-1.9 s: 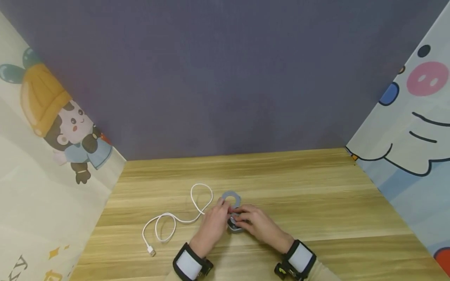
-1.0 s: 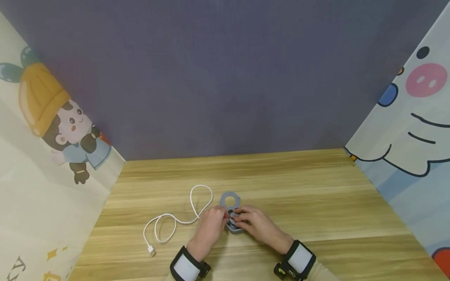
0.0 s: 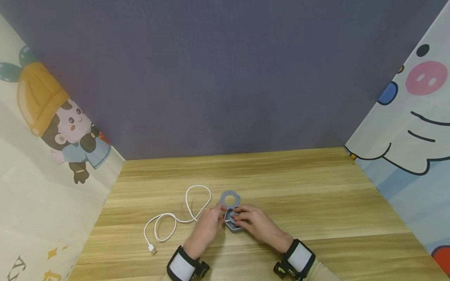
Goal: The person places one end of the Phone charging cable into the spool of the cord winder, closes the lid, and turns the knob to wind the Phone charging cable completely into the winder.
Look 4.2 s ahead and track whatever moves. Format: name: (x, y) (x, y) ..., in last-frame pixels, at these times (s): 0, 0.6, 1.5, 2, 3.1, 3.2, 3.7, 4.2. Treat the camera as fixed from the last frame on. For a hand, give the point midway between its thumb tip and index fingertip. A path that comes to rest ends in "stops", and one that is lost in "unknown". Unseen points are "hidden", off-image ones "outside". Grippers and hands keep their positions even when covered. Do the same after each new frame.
left hand: (226, 218) (226, 218) (231, 219) (237, 222) stops
right hand: (236, 224) (236, 224) (236, 224) (236, 224) (231, 198) (231, 196) (228, 194) (229, 192)

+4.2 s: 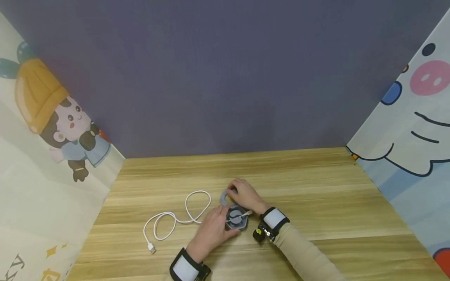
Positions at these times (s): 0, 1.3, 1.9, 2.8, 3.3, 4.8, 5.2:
right hand: (229, 191) (233, 199) (235, 206) (240, 227) (241, 233) (248, 215) (249, 215)

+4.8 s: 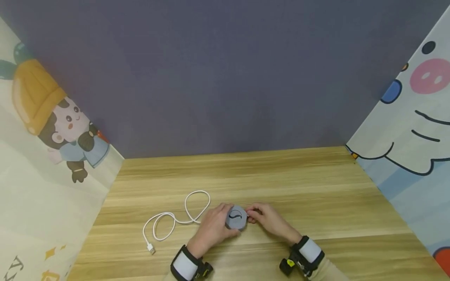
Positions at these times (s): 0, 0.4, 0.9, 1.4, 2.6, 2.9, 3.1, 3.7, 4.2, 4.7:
gray hexagonal cord winder: (236, 218) (236, 218) (237, 217) (237, 217) (235, 218) (237, 218) (238, 218) (236, 213) (233, 204) (235, 203)
left hand: (239, 222) (238, 221) (239, 221) (238, 221) (233, 222) (238, 221) (239, 221) (238, 216) (237, 205) (239, 203)
right hand: (248, 215) (249, 215) (239, 217) (238, 218) (238, 218) (239, 218) (238, 218) (240, 213) (246, 200) (252, 199)

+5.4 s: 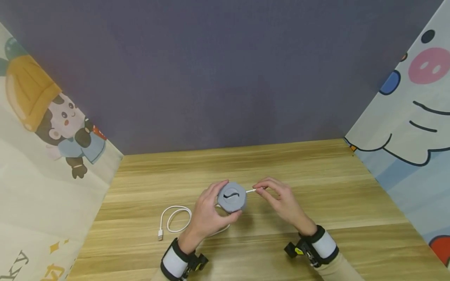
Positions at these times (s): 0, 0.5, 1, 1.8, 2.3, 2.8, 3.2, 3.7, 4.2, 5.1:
right hand: (257, 192) (262, 189) (271, 187) (278, 185) (263, 193) (252, 196) (254, 197) (260, 193) (266, 191) (272, 190)

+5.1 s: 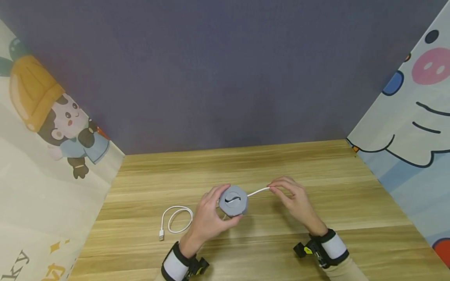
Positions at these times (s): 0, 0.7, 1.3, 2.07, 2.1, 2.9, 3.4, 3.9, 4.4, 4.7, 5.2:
right hand: (273, 190) (278, 188) (279, 187) (275, 190) (273, 190) (253, 198) (251, 201) (253, 201) (256, 199) (258, 198) (263, 195)

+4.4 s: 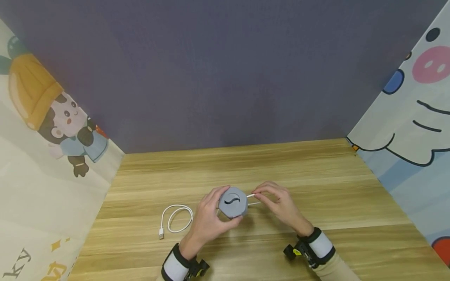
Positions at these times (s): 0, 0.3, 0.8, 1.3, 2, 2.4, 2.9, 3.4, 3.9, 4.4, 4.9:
white phone charging cable: (193, 215) (193, 216) (193, 215) (193, 216) (228, 234) stops
right hand: (256, 198) (258, 197) (263, 194) (267, 193) (272, 190) (273, 190) (275, 188) (271, 189) (253, 200) (253, 201) (259, 197)

